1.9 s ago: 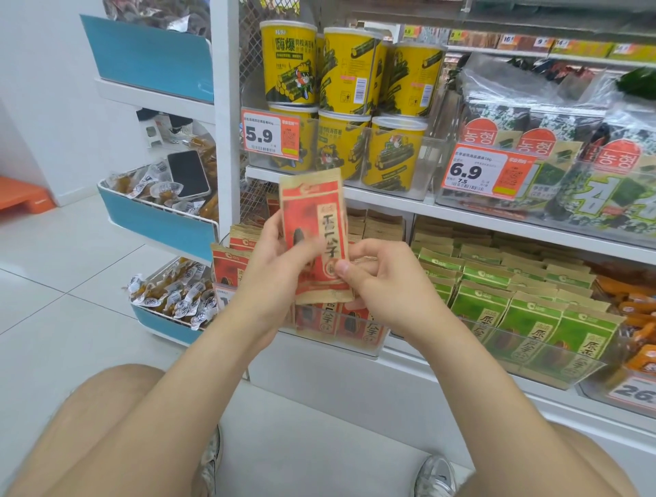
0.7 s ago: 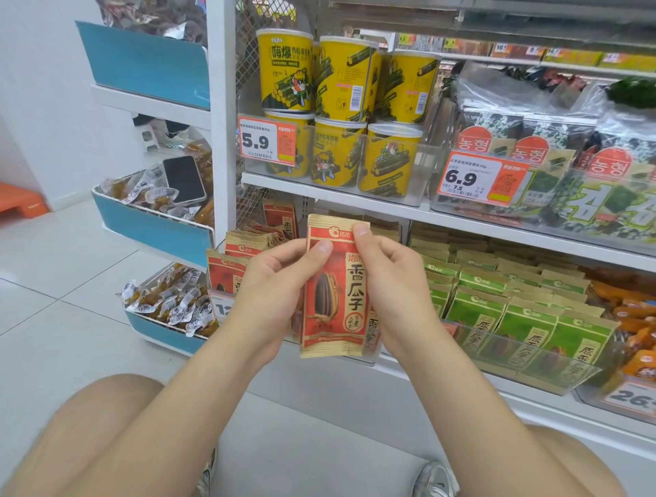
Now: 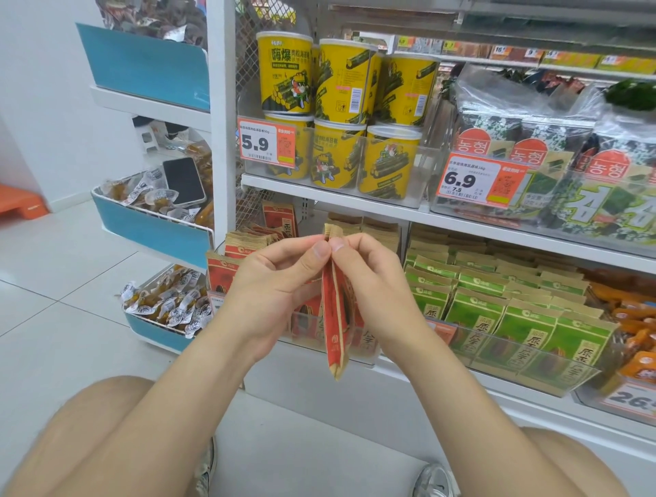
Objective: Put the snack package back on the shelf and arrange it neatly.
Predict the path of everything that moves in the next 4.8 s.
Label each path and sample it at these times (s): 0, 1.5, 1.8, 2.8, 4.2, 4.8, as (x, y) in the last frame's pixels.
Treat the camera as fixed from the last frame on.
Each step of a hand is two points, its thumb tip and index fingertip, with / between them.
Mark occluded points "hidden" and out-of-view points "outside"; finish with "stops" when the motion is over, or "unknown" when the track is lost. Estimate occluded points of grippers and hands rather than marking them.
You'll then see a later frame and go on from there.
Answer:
red and tan sunflower seed packet: (336, 299) (343, 237) (342, 234) (355, 223) (328, 247) (331, 255)
left hand: (320, 252)/(328, 241) (328, 260)/(331, 228) (328, 272)/(330, 222) (337, 277)/(342, 219) (315, 256)/(295, 226) (284, 204)/(344, 235)
right hand: (332, 244)/(332, 264) (343, 230)/(350, 247) (329, 247)/(345, 270) (337, 275)/(340, 286) (314, 312)/(330, 253) (338, 243)/(343, 238)

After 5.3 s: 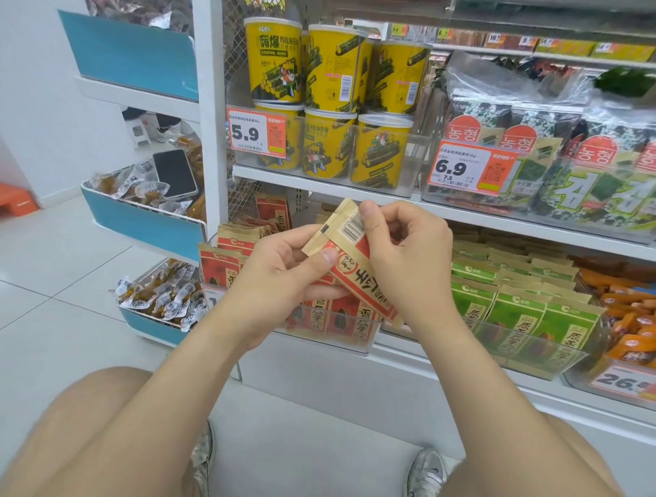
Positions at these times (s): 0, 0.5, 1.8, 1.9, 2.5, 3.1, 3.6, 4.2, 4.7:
red and tan sunflower seed packet: (356, 264) (342, 256) (319, 267) (318, 266) (325, 239) (335, 272) (325, 270) (300, 259) (310, 250)
left hand: (333, 252)/(350, 235) (307, 237)/(336, 243) (313, 251)/(322, 255) (313, 252)/(321, 250) (274, 221)/(294, 222) (311, 223)/(335, 252) (296, 220)/(318, 249) (263, 221)/(298, 243) (294, 223)/(316, 258)
right hand: (368, 201)/(362, 227) (336, 241)/(340, 229) (335, 242)/(328, 252) (335, 242)/(328, 250) (334, 235)/(364, 211) (345, 232)/(346, 225) (362, 208)/(335, 240) (317, 247)/(319, 266) (333, 239)/(327, 269)

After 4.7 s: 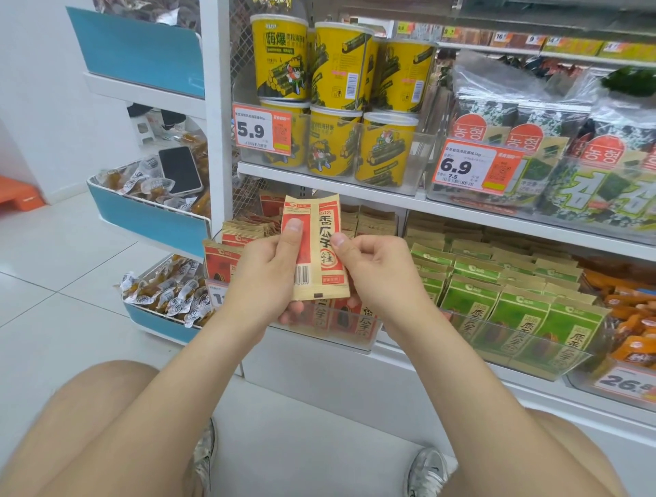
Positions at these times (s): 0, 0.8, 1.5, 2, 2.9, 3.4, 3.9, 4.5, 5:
red and tan sunflower seed packet: (315, 247) (302, 242) (339, 209) (289, 215) (283, 219) (290, 219) (300, 218) (300, 218) hidden
red and tan sunflower seed packet: (313, 316) (313, 316) (313, 316) (313, 316) (313, 316) (313, 316) (313, 316) (319, 282) (325, 235)
left hand: (299, 219)/(320, 255) (276, 217)/(303, 256) (260, 234)/(273, 232) (264, 259)/(270, 237) (261, 257)/(263, 251) (252, 248)/(255, 248) (278, 249)/(285, 249) (300, 279)/(312, 235) (311, 233)/(310, 218)
right hand: (337, 236)/(330, 266) (324, 247)/(314, 256) (353, 211)/(365, 205) (310, 213)/(294, 200) (295, 221)/(293, 227) (284, 218)/(295, 222) (315, 228)/(312, 231) (323, 274)/(337, 262) (340, 214)/(345, 214)

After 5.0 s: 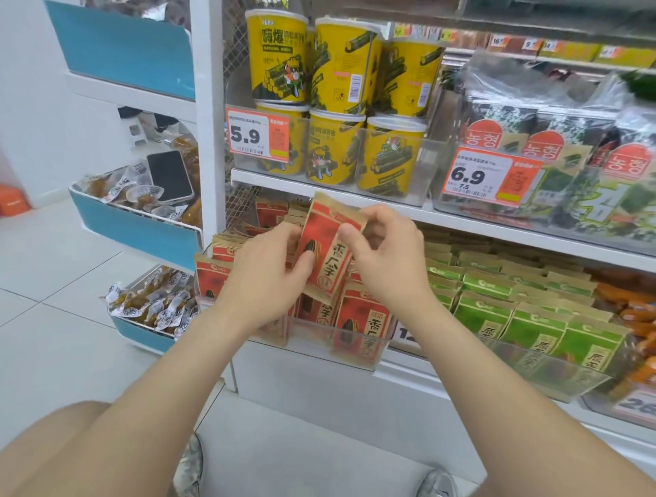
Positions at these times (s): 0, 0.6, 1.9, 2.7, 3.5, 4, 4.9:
red and tan sunflower seed packet: (326, 249) (356, 256) (331, 279) (356, 231) (355, 222) (352, 228) (351, 263)
left hand: (312, 248)/(310, 230) (354, 217)/(360, 204) (336, 235)/(356, 238) (349, 248)/(352, 218) (345, 277)/(346, 230) (329, 283)/(334, 236) (324, 257)/(353, 245)
right hand: (343, 227)/(349, 227) (375, 192)/(371, 211) (349, 229)/(343, 246) (352, 238)/(369, 245) (355, 247)/(351, 269) (353, 254)/(351, 279) (366, 246)/(362, 239)

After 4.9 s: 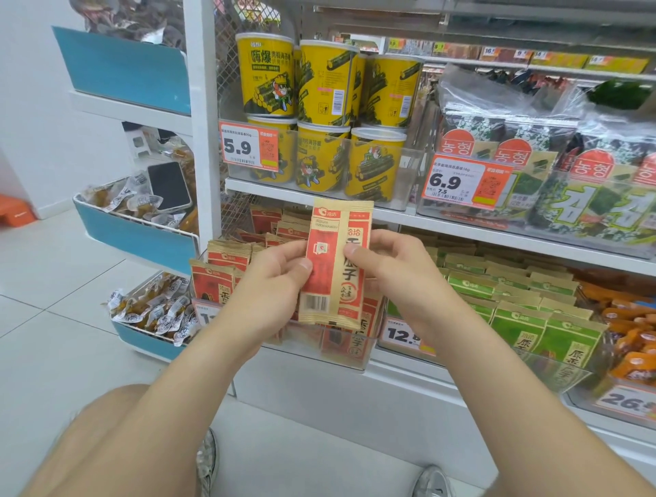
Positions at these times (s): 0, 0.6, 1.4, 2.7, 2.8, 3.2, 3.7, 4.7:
red and tan sunflower seed packet: (335, 264) (320, 282) (325, 287) (316, 235) (324, 224) (332, 218) (339, 225) (328, 228)
left hand: (308, 259)/(335, 248) (292, 244)/(309, 251) (326, 246)/(331, 244) (309, 234)/(317, 218) (310, 239)/(319, 222) (319, 259)/(318, 226) (318, 281)/(326, 234) (310, 286)/(313, 246)
right hand: (348, 249)/(344, 242) (338, 244)/(325, 253) (343, 240)/(333, 241) (316, 249)/(331, 259) (323, 236)/(338, 253) (323, 244)/(336, 271) (332, 253)/(336, 272) (321, 288)/(327, 279)

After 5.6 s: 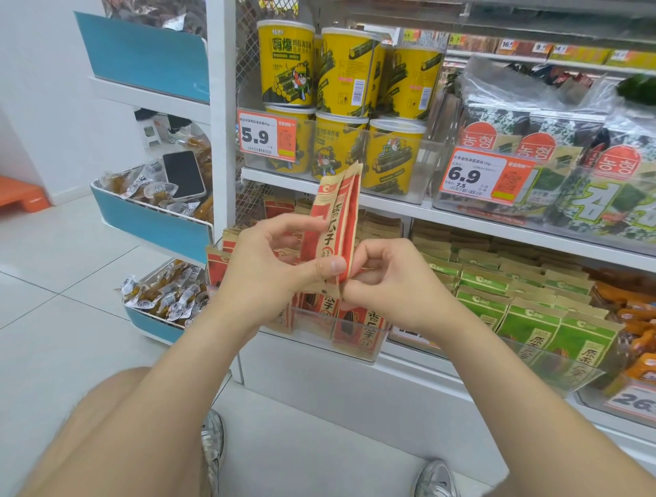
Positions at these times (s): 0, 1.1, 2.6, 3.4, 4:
red and tan sunflower seed packet: (334, 229) (337, 277) (327, 259) (330, 236) (330, 248)
left hand: (347, 261)/(326, 217) (345, 260)/(327, 241) (337, 258)/(313, 254) (330, 257)/(308, 212) (313, 231)/(315, 213)
right hand: (343, 291)/(351, 284) (350, 240)/(354, 270) (351, 254)/(360, 216) (345, 253)/(370, 195) (325, 253)/(347, 207)

